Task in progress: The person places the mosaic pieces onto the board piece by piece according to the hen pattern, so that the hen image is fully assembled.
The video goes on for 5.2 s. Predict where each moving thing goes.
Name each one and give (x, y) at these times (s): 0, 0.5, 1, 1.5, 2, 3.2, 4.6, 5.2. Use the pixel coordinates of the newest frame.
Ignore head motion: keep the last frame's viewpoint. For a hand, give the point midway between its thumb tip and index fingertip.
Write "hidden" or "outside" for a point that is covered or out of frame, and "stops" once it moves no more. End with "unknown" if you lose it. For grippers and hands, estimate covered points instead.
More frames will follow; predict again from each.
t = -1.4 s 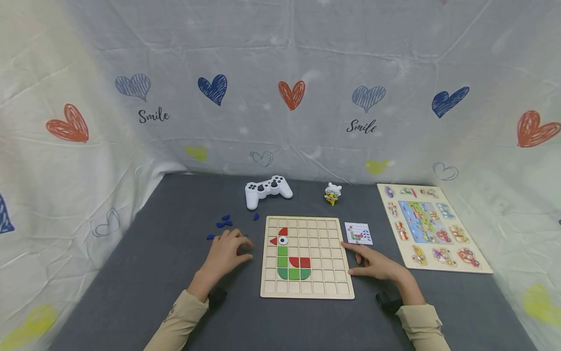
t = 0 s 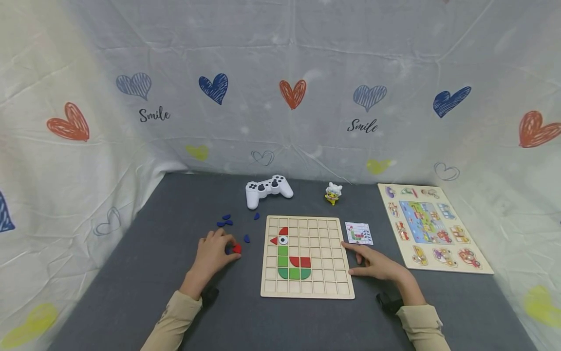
red quarter-circle mosaic piece: (238, 249) (244, 249) (258, 250) (269, 251) (277, 253) (307, 260) (315, 261) (315, 262)
left hand: (236, 252) (243, 252) (256, 252) (268, 253) (275, 255) (306, 262) (313, 263) (304, 259)

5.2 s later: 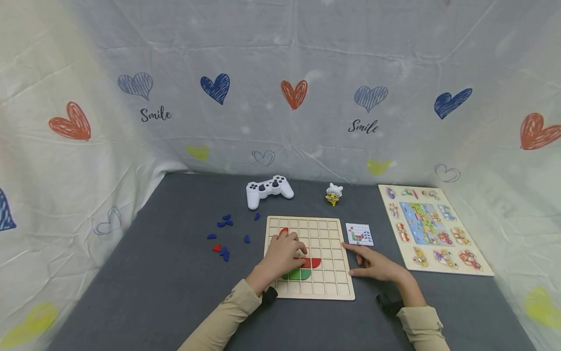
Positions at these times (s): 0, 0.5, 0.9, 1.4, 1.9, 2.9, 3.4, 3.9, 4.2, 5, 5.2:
red triangle mosaic piece: (217, 249) (217, 249) (217, 249) hidden hidden (217, 249) (218, 249) (232, 253) (242, 258) (269, 269) (276, 274)
left hand: (304, 259) (283, 253) (262, 249) (236, 245) (219, 244) (215, 251) (216, 252) (229, 257) (239, 262) (267, 272) (274, 276)

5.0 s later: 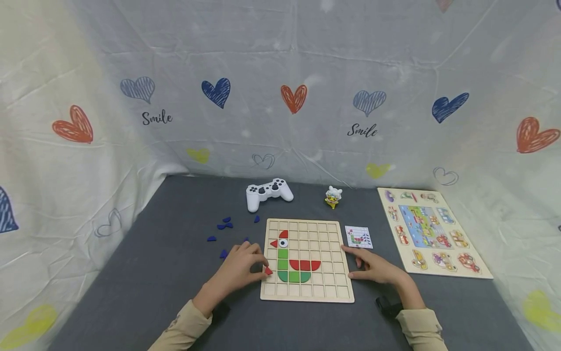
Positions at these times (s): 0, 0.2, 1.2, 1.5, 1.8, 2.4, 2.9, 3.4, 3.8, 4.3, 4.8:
red triangle mosaic piece: (268, 271) (276, 276) (294, 289) stops
left hand: (266, 274) (273, 278) (292, 292) (293, 295) (294, 295) (293, 294) (280, 285) (252, 273) (233, 265) (226, 261) (226, 260)

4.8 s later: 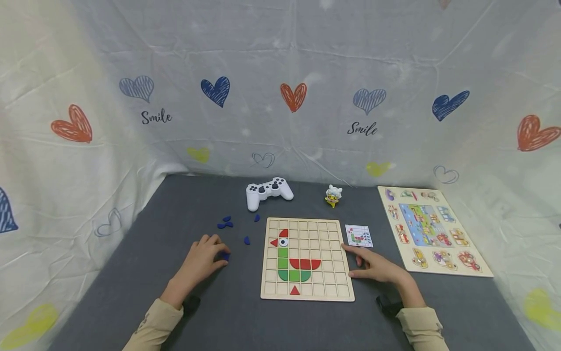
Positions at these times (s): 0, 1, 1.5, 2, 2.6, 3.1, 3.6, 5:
blue petal-shaped mosaic piece: (226, 256) (249, 255) (266, 257) (279, 257) (296, 256) (301, 254) (310, 255) (315, 253)
left hand: (226, 260) (251, 260) (266, 259) (280, 260) (295, 258) (302, 257) (311, 259) (311, 256)

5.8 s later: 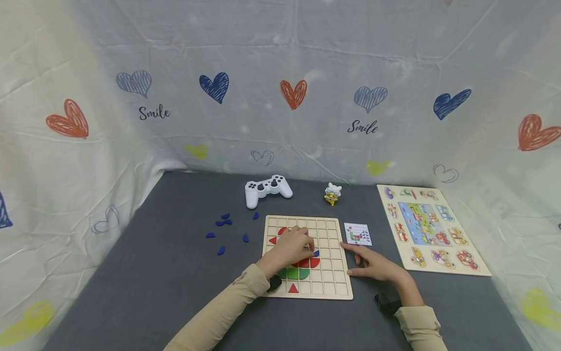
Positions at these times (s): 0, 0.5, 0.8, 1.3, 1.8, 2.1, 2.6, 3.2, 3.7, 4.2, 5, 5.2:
blue petal-shaped mosaic piece: (221, 251) (221, 251) (221, 251) (221, 251) (221, 251) (221, 251) (221, 251) (228, 247) (246, 243) (261, 243) (284, 242) (290, 242)
left hand: (311, 254) (301, 251) (290, 249) (267, 247) (242, 250) (228, 251) (218, 253) (226, 250) (243, 247) (260, 247) (282, 246) (288, 245)

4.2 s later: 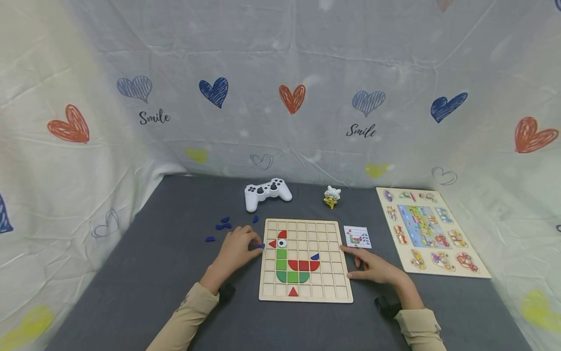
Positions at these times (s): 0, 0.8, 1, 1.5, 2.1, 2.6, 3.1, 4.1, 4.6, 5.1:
blue petal-shaped mosaic piece: (261, 246) (284, 245) (290, 245) (301, 244) (316, 243) (325, 244) stops
left hand: (259, 250) (282, 249) (287, 248) (299, 247) (314, 246) (322, 246) (323, 249) (314, 244) (298, 244) (274, 243)

